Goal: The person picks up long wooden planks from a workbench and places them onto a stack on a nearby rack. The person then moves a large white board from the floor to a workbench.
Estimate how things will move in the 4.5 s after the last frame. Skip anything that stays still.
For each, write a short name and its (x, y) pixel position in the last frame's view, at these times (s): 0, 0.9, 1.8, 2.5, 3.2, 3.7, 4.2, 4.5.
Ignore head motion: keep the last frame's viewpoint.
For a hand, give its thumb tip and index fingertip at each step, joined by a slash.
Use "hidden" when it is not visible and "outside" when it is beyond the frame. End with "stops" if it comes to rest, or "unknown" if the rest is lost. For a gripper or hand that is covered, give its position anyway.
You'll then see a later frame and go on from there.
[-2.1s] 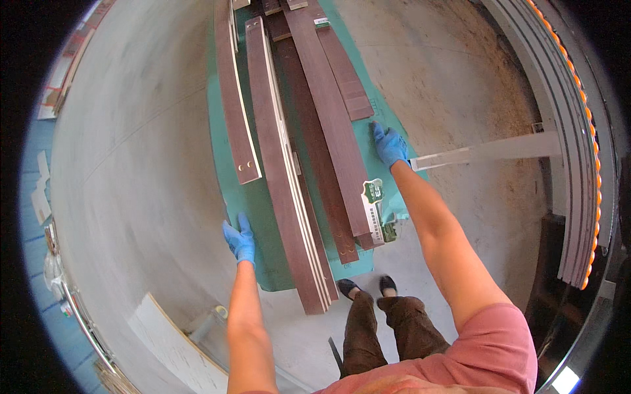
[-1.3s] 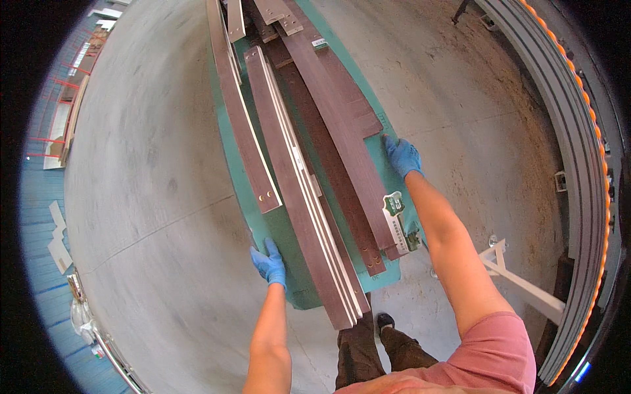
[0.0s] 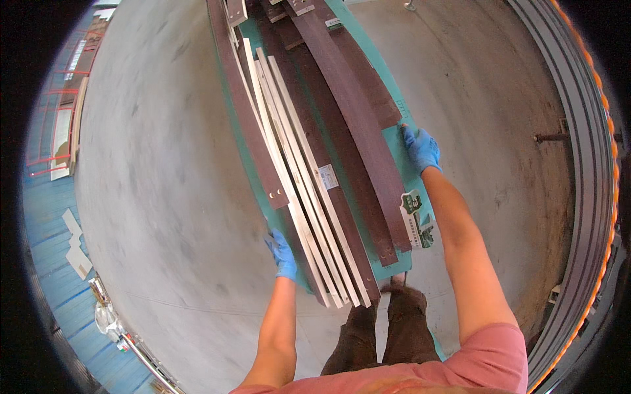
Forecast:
green-topped cart loaded with wooden planks: (294, 74) (310, 55) (322, 53) (321, 50) (340, 54) (350, 52) (360, 52) (366, 53)
right hand: (403, 127)/(416, 140) (408, 135)/(418, 148) (411, 144)/(420, 157) (411, 150)/(419, 162) (416, 158)/(422, 171) (410, 167)/(416, 181) (408, 171)/(410, 185) (407, 175)/(410, 188)

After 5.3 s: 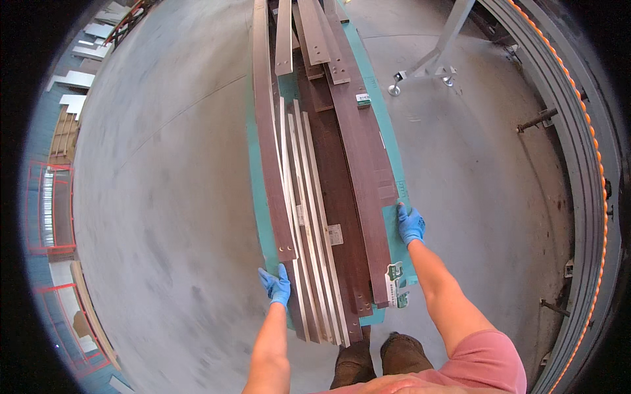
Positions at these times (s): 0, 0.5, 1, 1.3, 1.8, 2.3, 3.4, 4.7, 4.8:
green-topped cart loaded with wooden planks: (314, 118) (317, 109) (327, 115) (334, 113) (333, 107) (325, 100) (352, 77) stops
left hand: (282, 265)/(258, 268) (273, 259)/(251, 261) (272, 256)/(249, 256) unknown
right hand: (399, 203)/(407, 213) (395, 209)/(404, 218) (400, 214)/(407, 224) (401, 217)/(406, 227) (400, 214)/(407, 223) (410, 251)/(413, 251) outside outside outside

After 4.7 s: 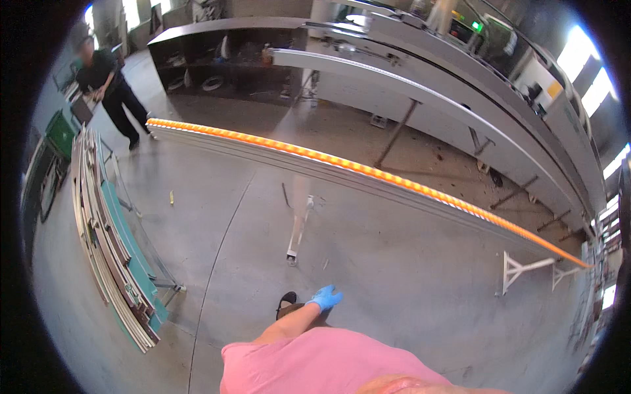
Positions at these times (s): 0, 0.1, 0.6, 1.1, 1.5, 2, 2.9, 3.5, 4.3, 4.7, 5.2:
left hand: (340, 293)/(331, 287) (322, 283)/(313, 280) (283, 287)/(278, 288) (306, 278)/(301, 272) (393, 267)/(389, 267) (426, 271)/(415, 268) (522, 284)/(516, 280) (567, 299)/(565, 297) (574, 300)/(573, 300) (583, 322)/(582, 321) (577, 316)/(576, 316)
right hand: (395, 331)/(394, 334) (377, 315)/(377, 318) (353, 292)/(354, 297) (362, 358)/(361, 362) (359, 386)/(358, 387) (452, 339)/(447, 340) (528, 337)/(525, 338) (523, 350)/(520, 352) (553, 350)/(552, 351) (554, 354)/(552, 354) (577, 349)/(575, 350)

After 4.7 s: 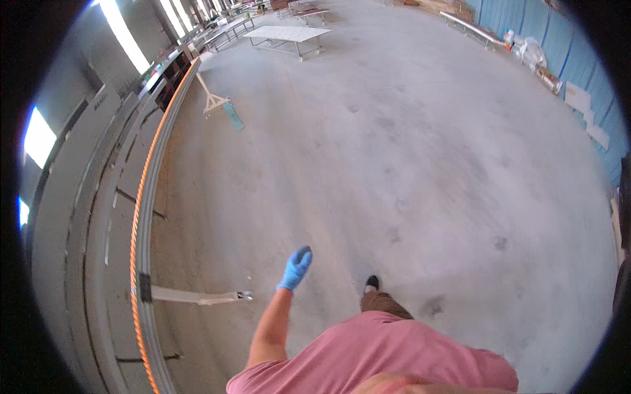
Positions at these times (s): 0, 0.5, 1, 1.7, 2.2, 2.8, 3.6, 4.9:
left hand: (311, 254)/(308, 247) (294, 223)/(295, 230) (314, 78)/(313, 82) (302, 66)/(301, 69) (313, 48)/(313, 52) (302, 45)/(300, 50) (294, 48)/(297, 53) (295, 47)/(298, 51)
right hand: (428, 344)/(428, 344) (390, 132)/(392, 137) (391, 146)/(394, 151) (357, 76)/(360, 80) (352, 50)/(354, 53) (329, 37)/(330, 39) (324, 35)/(328, 35) (324, 32)/(327, 34)

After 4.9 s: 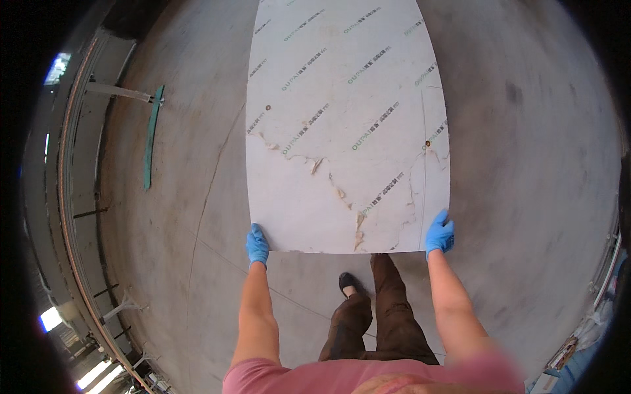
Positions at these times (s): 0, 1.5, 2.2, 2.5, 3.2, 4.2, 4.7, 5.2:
large white board on wheeled cart: (343, 69) (323, 71) (323, 68) (325, 72) (332, 74) (315, 86) (308, 58) (288, 36)
left hand: (257, 221)/(261, 231) (267, 223)/(279, 232) (267, 225)/(278, 228) (263, 228)/(273, 234) (258, 229)/(267, 240) (255, 227)/(269, 245) (255, 223)/(267, 236) (273, 234)/(280, 242)
right hand: (446, 210)/(441, 225) (448, 187)/(446, 196) (450, 188)/(448, 198) (449, 194)/(448, 203) (453, 201)/(453, 213) (464, 209)/(464, 227) (455, 211)/(463, 223) (271, 179)/(295, 160)

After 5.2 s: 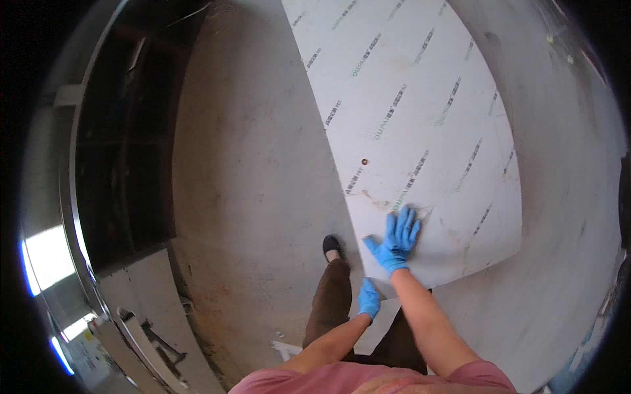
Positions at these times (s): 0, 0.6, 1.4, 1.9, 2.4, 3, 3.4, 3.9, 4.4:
large white board on wheeled cart: (399, 84) (384, 43) (350, 22) (339, 3) outside (327, 10) (340, 21) (354, 32) (366, 23)
left hand: (367, 280)/(369, 281) (275, 168)/(275, 175) outside outside outside outside/(259, 1) outside/(258, 1) outside/(256, 0) (270, 25)/(278, 26)
right hand: (367, 236)/(391, 213) (368, 243)/(390, 220) (315, 75)/(311, 72) (318, 64)/(317, 62) (320, 74)/(322, 73) (305, 74)/(305, 72) (302, 68)/(301, 69) (299, 59)/(299, 62) (206, 114)/(208, 116)

